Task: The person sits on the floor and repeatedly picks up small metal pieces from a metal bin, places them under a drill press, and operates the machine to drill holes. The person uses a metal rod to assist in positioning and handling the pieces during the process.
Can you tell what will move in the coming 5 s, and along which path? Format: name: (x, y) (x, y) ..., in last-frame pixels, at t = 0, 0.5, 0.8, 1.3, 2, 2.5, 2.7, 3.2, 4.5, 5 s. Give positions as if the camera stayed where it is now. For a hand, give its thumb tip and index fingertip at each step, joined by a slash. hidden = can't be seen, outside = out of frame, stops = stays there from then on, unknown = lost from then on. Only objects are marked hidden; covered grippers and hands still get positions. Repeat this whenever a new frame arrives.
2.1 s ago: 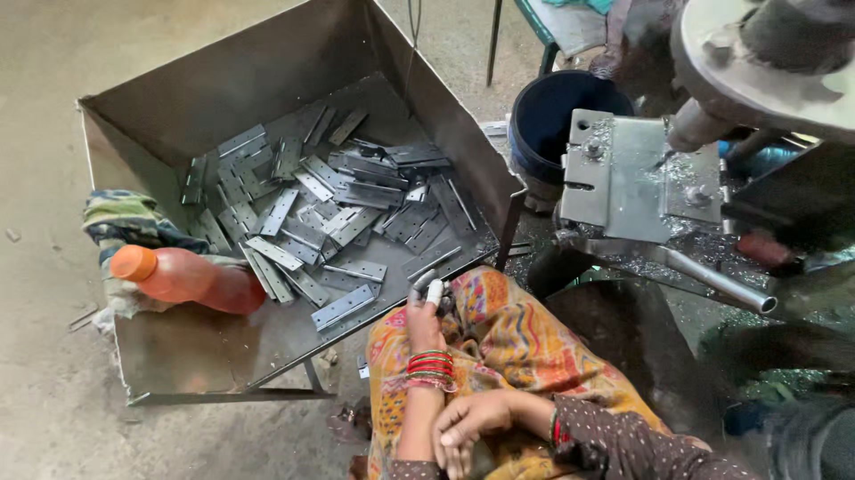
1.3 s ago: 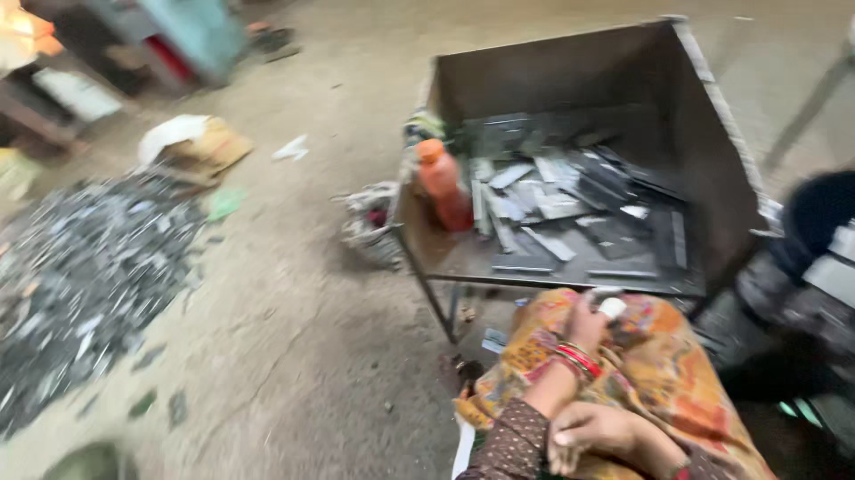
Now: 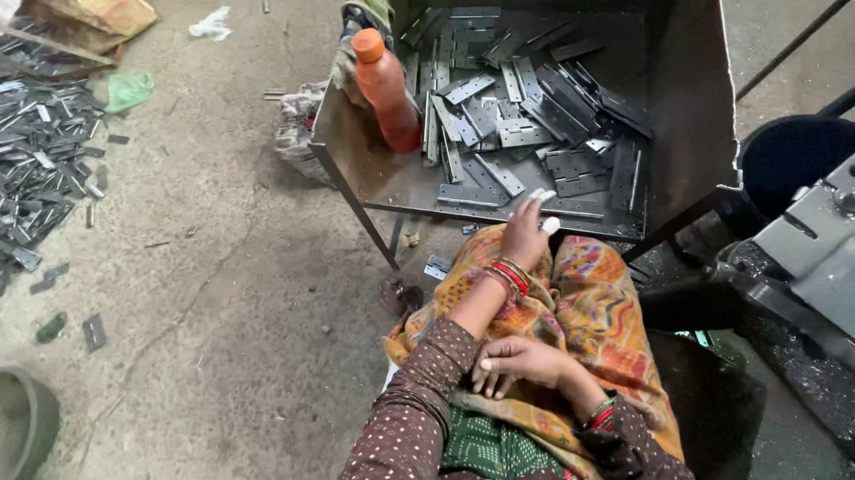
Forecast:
steel butt hinge: (524, 131) (524, 131) (535, 133) (574, 195) outside stops
steel tube lever handle of the drill press: outside outside outside outside outside outside outside outside outside (844, 402)
left hand: (557, 217)/(548, 190) (506, 162)/(514, 133) (520, 164)/(523, 145) (524, 199)/(529, 194) (714, 303)/(725, 288) (574, 289)/(666, 244) (499, 292)/(589, 214) (461, 310)/(558, 226) (445, 300)/(510, 255) (800, 341)/(824, 294)
right hand: (485, 365)/(478, 379) (484, 355)/(474, 375) (480, 356)/(469, 378) (457, 356)/(445, 373) (512, 364)/(494, 356) (536, 320)/(532, 306) (593, 310)/(599, 292) (514, 416)/(537, 345) (553, 373)/(582, 350) outside

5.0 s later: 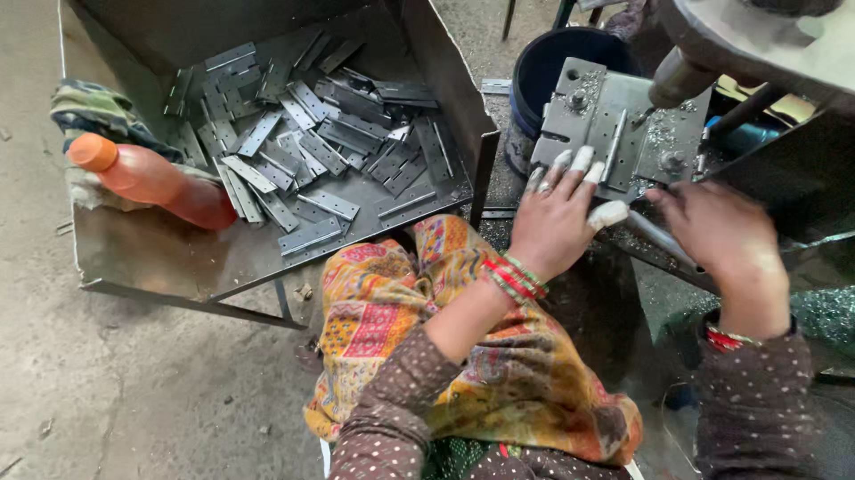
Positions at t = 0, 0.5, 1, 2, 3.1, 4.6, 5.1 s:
steel butt hinge: (612, 147) (611, 160) (614, 155) (614, 135) (620, 120) (617, 101) (618, 103)
steel tube lever handle of the drill press: (657, 236) (637, 239) (599, 295) (596, 294) stops
left hand: (599, 215)/(593, 171) (600, 197)/(589, 182) (608, 192)/(596, 176) (605, 172)/(596, 154) (604, 168)/(600, 148) (599, 150)/(596, 142) (596, 151)/(595, 142)
right hand: (655, 197)/(678, 204) (617, 258)/(660, 269) (584, 311)/(611, 308) (584, 312)/(609, 309) (579, 311)/(603, 313) (580, 305)/(602, 304) (577, 307)/(602, 302)

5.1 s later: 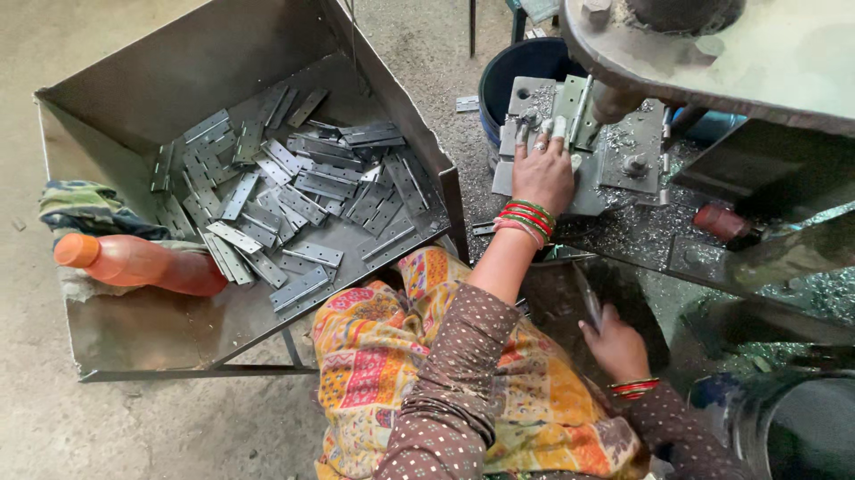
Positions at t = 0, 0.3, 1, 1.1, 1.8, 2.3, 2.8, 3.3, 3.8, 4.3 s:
steel butt hinge: (578, 112) (576, 121) (592, 173) (555, 168) (573, 173) (572, 169) (570, 169) (571, 168) (573, 149) (572, 152)
left hand: (564, 164)/(562, 154) (567, 171)/(563, 160) (582, 195)/(577, 188) (577, 185)/(579, 173) (570, 213)/(564, 192) (570, 209)/(563, 193) (564, 209)/(557, 195) (562, 210)/(555, 196) (569, 188)/(556, 168) (566, 207)/(555, 187)
right hand: (576, 317)/(602, 309) (598, 303)/(621, 284) (621, 289)/(644, 271) (619, 289)/(642, 271) (616, 291)/(629, 276) (582, 319)/(612, 298) (575, 316)/(599, 305) stops

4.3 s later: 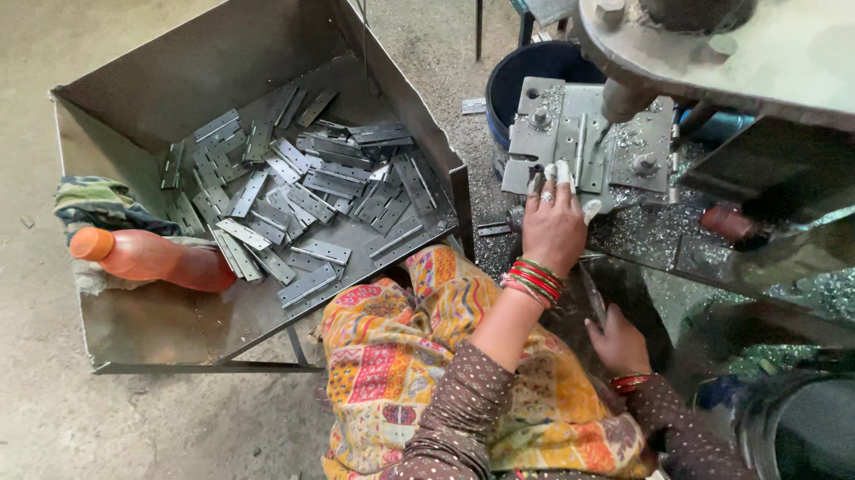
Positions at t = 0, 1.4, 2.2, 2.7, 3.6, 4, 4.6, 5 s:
steel butt hinge: (581, 152) (588, 119) (589, 111) stops
steel butt hinge: (382, 204) (382, 204) (382, 204) (382, 204) (392, 199) (392, 204) (391, 223) (391, 219)
steel tube lever handle of the drill press: (594, 297) (605, 284) (598, 299) (638, 301) (716, 305) (701, 300) (684, 291) (677, 287)
left hand: (574, 206)/(564, 187) (579, 175)/(571, 168) (584, 169)/(578, 161) (423, 240)/(402, 228) (409, 220)/(384, 214) (393, 215)/(377, 218) (387, 235)/(372, 227) (390, 234)/(376, 228)
right hand: (580, 319)/(603, 311) (593, 309)/(624, 306) (580, 312)/(606, 309) unknown

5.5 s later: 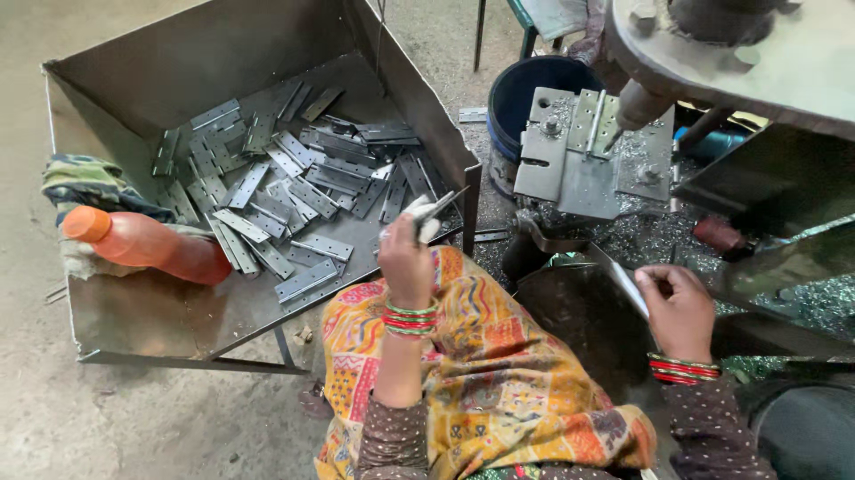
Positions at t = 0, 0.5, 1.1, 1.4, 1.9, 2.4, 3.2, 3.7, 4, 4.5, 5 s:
steel butt hinge: (438, 208) (584, 182) (585, 174) (587, 170) (587, 170) (587, 153) (587, 156) (593, 141) (594, 142) (594, 123) (585, 169)
steel tube lever handle of the drill press: (625, 284) (616, 277) (615, 279) (592, 304) (593, 307) (595, 307) (604, 293) (600, 296) (592, 306) (596, 304) (602, 279)
left hand: (424, 231)/(417, 218) (592, 226)/(593, 202) (577, 212)/(571, 196) (579, 211)/(573, 197) (579, 210)/(572, 194) (583, 188)/(574, 174) (580, 202)/(573, 192) (579, 189)/(575, 177) (581, 190)/(576, 178) (582, 167)/(579, 160) (580, 217)/(573, 202)
right hand: (641, 274)/(646, 272) (630, 280)/(634, 276) (617, 291)/(634, 272) (577, 327)/(603, 315) (580, 323)/(605, 316) (585, 321)/(612, 322) (590, 318)/(617, 313) (587, 322)/(614, 319) (580, 324)/(605, 322) (585, 320)/(610, 319) (612, 294)/(644, 274)

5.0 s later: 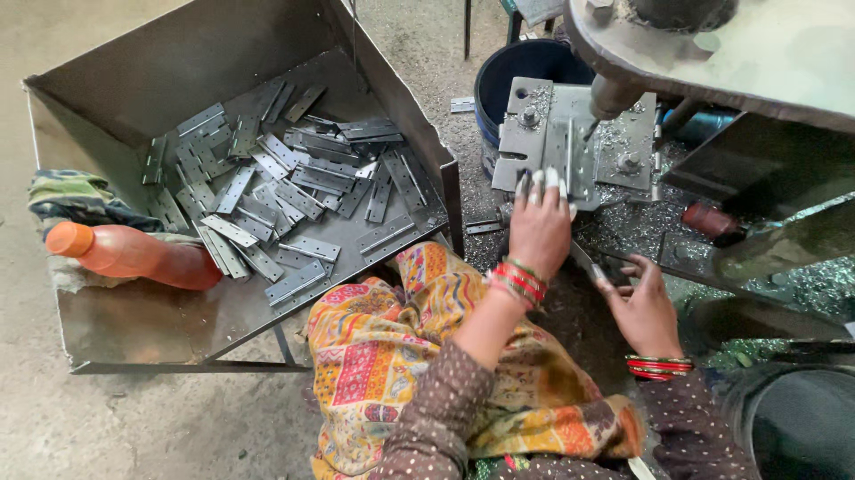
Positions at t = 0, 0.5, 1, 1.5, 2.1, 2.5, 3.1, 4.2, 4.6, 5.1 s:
steel butt hinge: (568, 157) (578, 170) (527, 157) (570, 170) (569, 163) (570, 163) (568, 146) (576, 129) (575, 123) (575, 111)
steel tube lever handle of the drill press: (592, 268) (589, 267) (591, 273) (598, 281) (586, 292) (586, 292) (588, 289) (597, 276) (596, 277) (588, 285)
left hand: (565, 207)/(557, 192) (572, 186)/(562, 176) (539, 173)/(520, 145) (572, 210)/(560, 190) (565, 204)/(554, 189) (566, 203)/(556, 189) (567, 183)/(554, 167) (563, 181)/(560, 174) (564, 158)/(562, 153) (567, 149)/(564, 143)
right hand: (602, 282)/(634, 261) (601, 282)/(634, 258) (597, 287)/(620, 267) (593, 292)/(613, 271) (575, 314)/(602, 304) (573, 316)/(600, 304) (577, 312)/(604, 305) (587, 305)/(617, 301) (583, 307)/(615, 304) (581, 312)/(608, 308)

